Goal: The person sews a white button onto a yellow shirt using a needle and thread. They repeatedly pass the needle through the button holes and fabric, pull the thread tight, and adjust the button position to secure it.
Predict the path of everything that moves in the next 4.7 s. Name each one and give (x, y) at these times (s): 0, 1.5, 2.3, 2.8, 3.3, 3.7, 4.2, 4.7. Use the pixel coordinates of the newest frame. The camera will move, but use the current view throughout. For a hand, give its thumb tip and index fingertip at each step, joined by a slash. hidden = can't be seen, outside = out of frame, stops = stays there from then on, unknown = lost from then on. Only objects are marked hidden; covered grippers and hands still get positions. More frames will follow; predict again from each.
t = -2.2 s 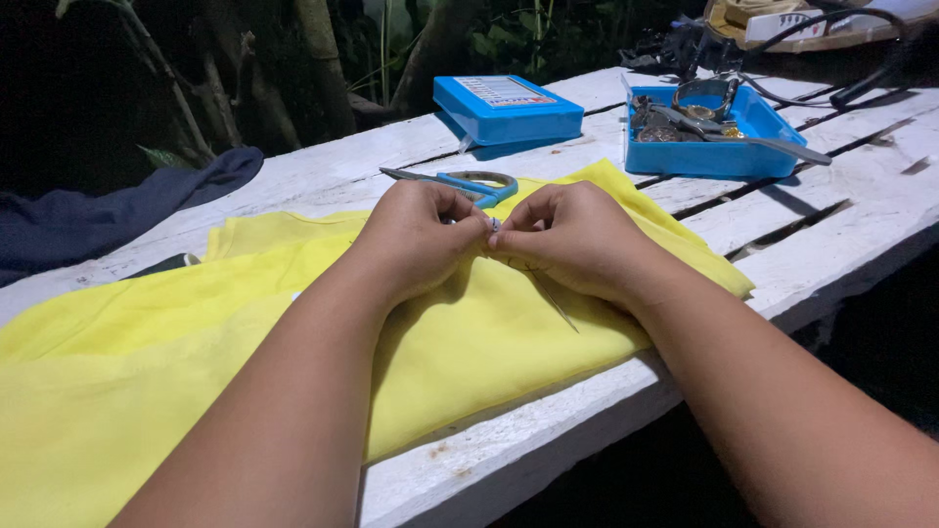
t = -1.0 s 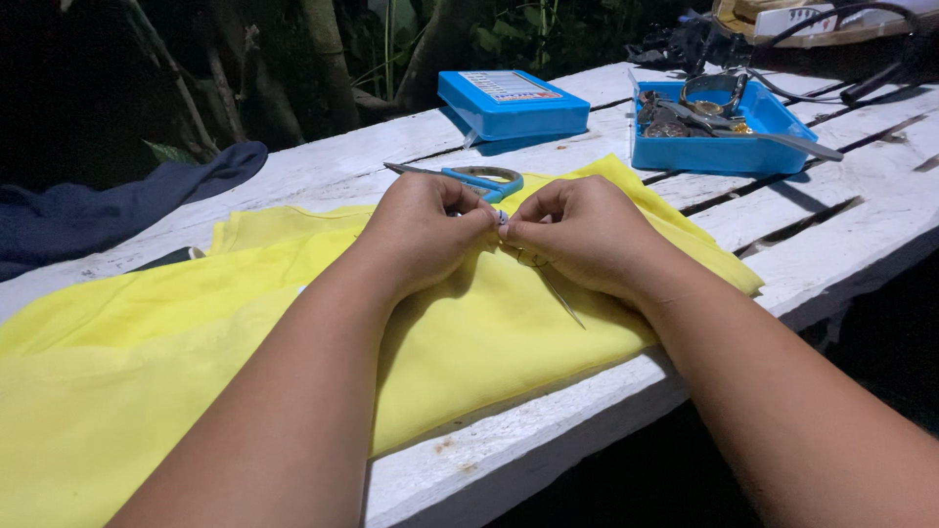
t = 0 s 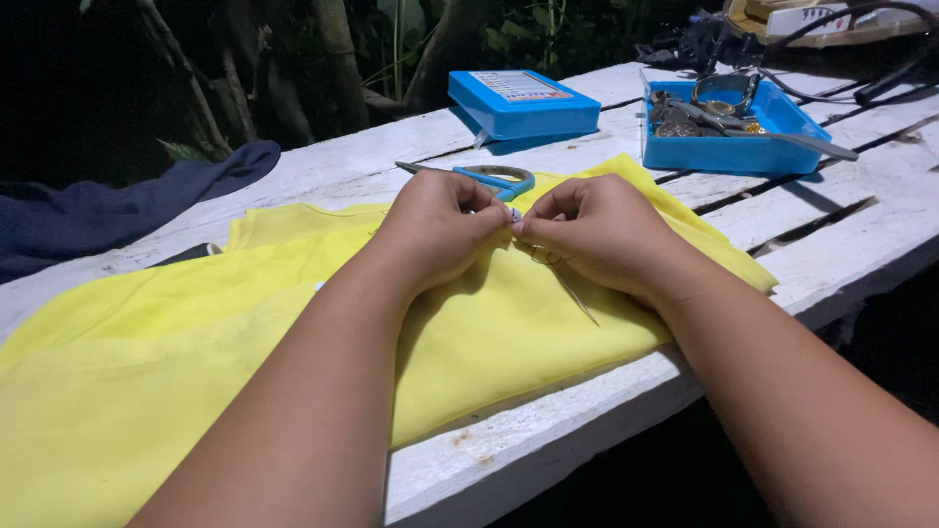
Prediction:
right hand: (518, 229)/(532, 232) (525, 229)/(534, 231) (526, 213)/(529, 218) (530, 219)/(537, 225) (539, 197)/(539, 202) (526, 217)/(530, 215) (533, 201)/(535, 204) (541, 202)/(541, 204)

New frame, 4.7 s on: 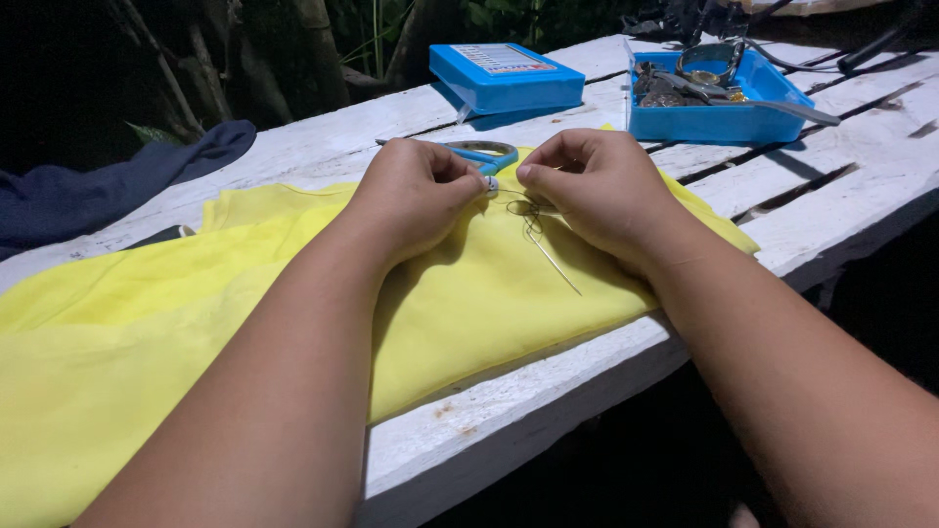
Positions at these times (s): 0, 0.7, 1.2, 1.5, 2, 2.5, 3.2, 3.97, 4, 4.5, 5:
sewing needle: (556, 267) (556, 267) (556, 267) (556, 267) (556, 267) (556, 267) (556, 267) (555, 273) (557, 275) (571, 182) (568, 158)
black thread: (525, 213) (523, 217) (523, 214) (521, 226) (530, 211) (523, 225) (529, 210) (521, 214) (521, 214) (550, 187) (608, 182)
left hand: (488, 186)/(477, 190) (483, 189)/(476, 194) (483, 187)/(475, 194) (484, 187)/(476, 192) (484, 184)/(477, 194) (484, 184)/(477, 192) (482, 185)/(473, 195) (462, 180)/(451, 184) (461, 177)/(449, 183) (460, 169)/(449, 147) (525, 232)/(524, 195)
right hand: (523, 171)/(524, 175) (526, 173)/(525, 174) (536, 168)/(530, 148) (509, 202)/(517, 196) (558, 145)/(564, 148) (513, 192)/(522, 185) (576, 125)/(581, 131) (554, 274)/(520, 263) (550, 276)/(521, 267) (575, 159)/(565, 156) (651, 68)/(617, 85)

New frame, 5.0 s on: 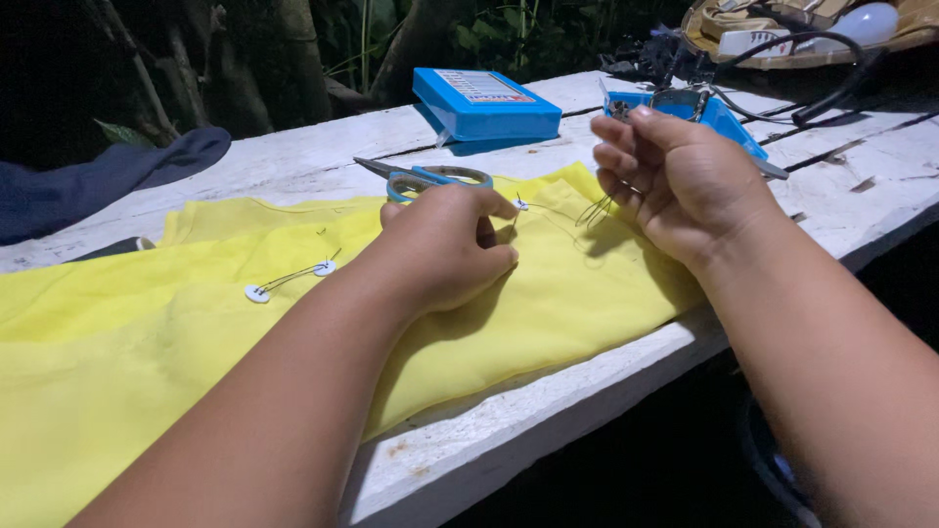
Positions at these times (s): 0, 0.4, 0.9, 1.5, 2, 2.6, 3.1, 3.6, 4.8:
small white button: (521, 205) (521, 205) (521, 205) (521, 196) (525, 192) (528, 182) (529, 184) stops
sewing needle: (556, 189) (555, 172) (554, 153) (542, 148) (547, 145) (532, 179) (530, 181) hidden hidden
black thread: (594, 214) (617, 242) (544, 258) (526, 255) stops
yellow shirt: (389, 323) (389, 323) (389, 323) (425, 304) (438, 304) (445, 299) stops
left hand: (511, 260)/(510, 222) (490, 206)/(481, 215) (469, 204)/(458, 200) (516, 206)/(488, 211) (517, 195)/(476, 142) (521, 183)/(470, 143) (513, 186)/(473, 135) (517, 183)/(497, 129) (507, 173)/(486, 130)
right hand: (640, 107)/(606, 121) (640, 125)/(630, 139) (563, 163)/(561, 169) (551, 162)/(552, 160) (554, 152)/(559, 157) (551, 184)/(564, 189) (550, 186)/(557, 186) (543, 192)/(556, 190) (533, 190)/(547, 189)

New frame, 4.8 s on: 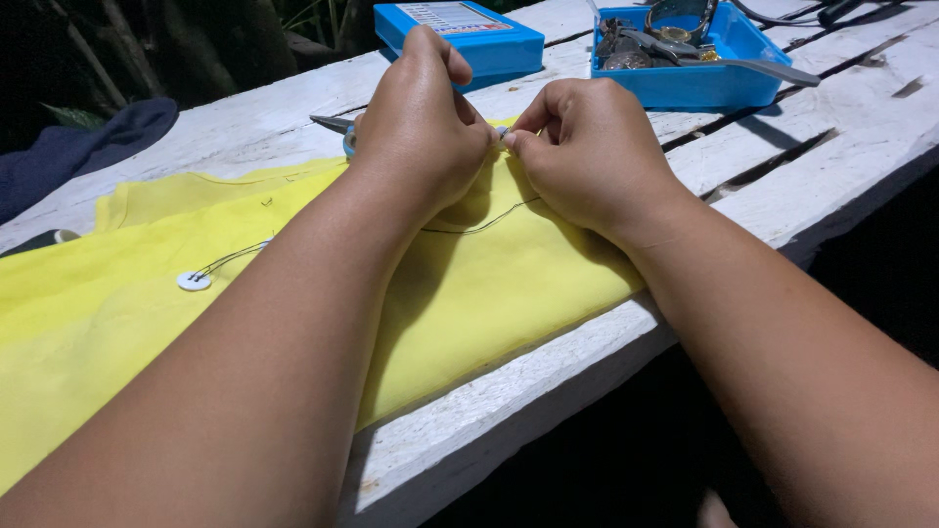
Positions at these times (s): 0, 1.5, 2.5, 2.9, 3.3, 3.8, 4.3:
sewing needle: hidden hidden (495, 102) (500, 93) (504, 90) (509, 88) hidden
black thread: (508, 211) (517, 201) (513, 209) (515, 212) (532, 208) (564, 186) (545, 193)
left hand: (479, 123)/(450, 75) (481, 122)/(443, 80) (487, 111)/(451, 65) (497, 113)/(459, 73) (494, 114)/(458, 72) (500, 118)/(464, 74) (504, 131)/(471, 82)
right hand: (508, 140)/(524, 138) (515, 120)/(509, 83) (504, 133)/(514, 104) (506, 121)/(520, 101) (543, 82)/(548, 93) (516, 104)/(511, 120) (537, 76)/(540, 87)

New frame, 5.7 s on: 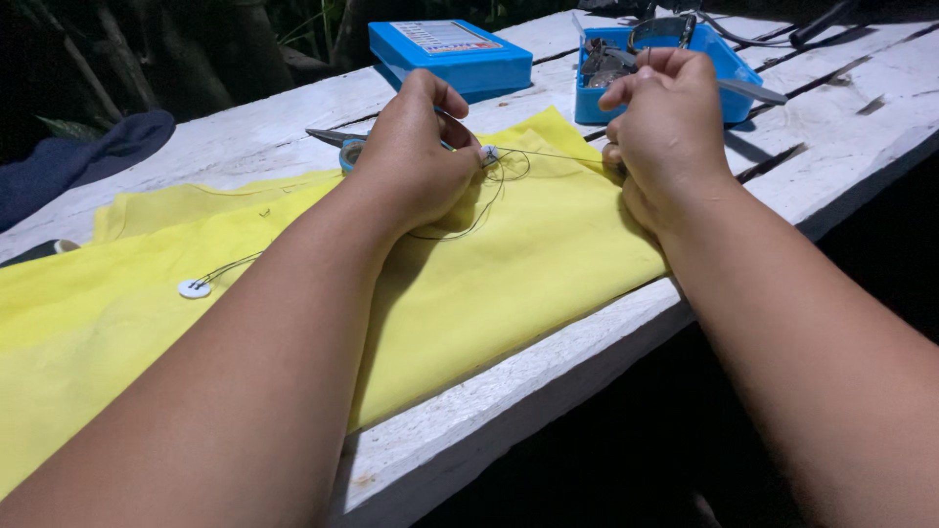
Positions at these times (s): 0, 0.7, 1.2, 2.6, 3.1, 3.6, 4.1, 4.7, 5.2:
black thread: (508, 167) (497, 179) (510, 151) (503, 154) (505, 156) (500, 184) (506, 161) (523, 134) (537, 131)
right hand: (648, 69)/(641, 61) (521, 155)/(571, 116) (567, 117)/(617, 95) (557, 118)/(596, 107) (590, 109)/(626, 89) (524, 155)/(551, 129) (537, 124)/(578, 110) (567, 112)/(601, 106) (621, 105)/(641, 106)

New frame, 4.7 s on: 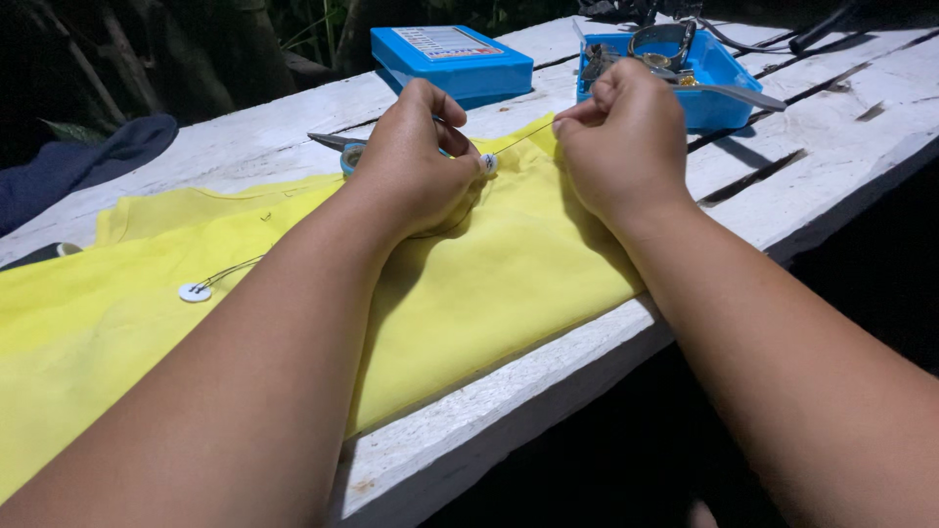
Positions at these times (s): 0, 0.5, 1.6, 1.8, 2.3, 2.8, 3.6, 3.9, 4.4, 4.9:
sewing needle: hidden hidden hidden hidden (544, 86) (561, 77) (603, 71) (605, 71) (610, 64) (613, 67)
left hand: (489, 161)/(454, 124) (487, 157)/(453, 123) (487, 159)/(451, 122) (481, 159)/(450, 122) (492, 168)/(465, 121) (491, 169)/(468, 125) (490, 169)/(477, 139) (490, 161)/(468, 130) (498, 168)/(481, 168) (495, 153)/(479, 163)
right hand: (564, 117)/(598, 111) (618, 110)/(638, 111) (602, 105)/(634, 95) (626, 98)/(652, 93) (534, 141)/(557, 128) (539, 139)/(572, 125) (561, 128)/(597, 120) stops

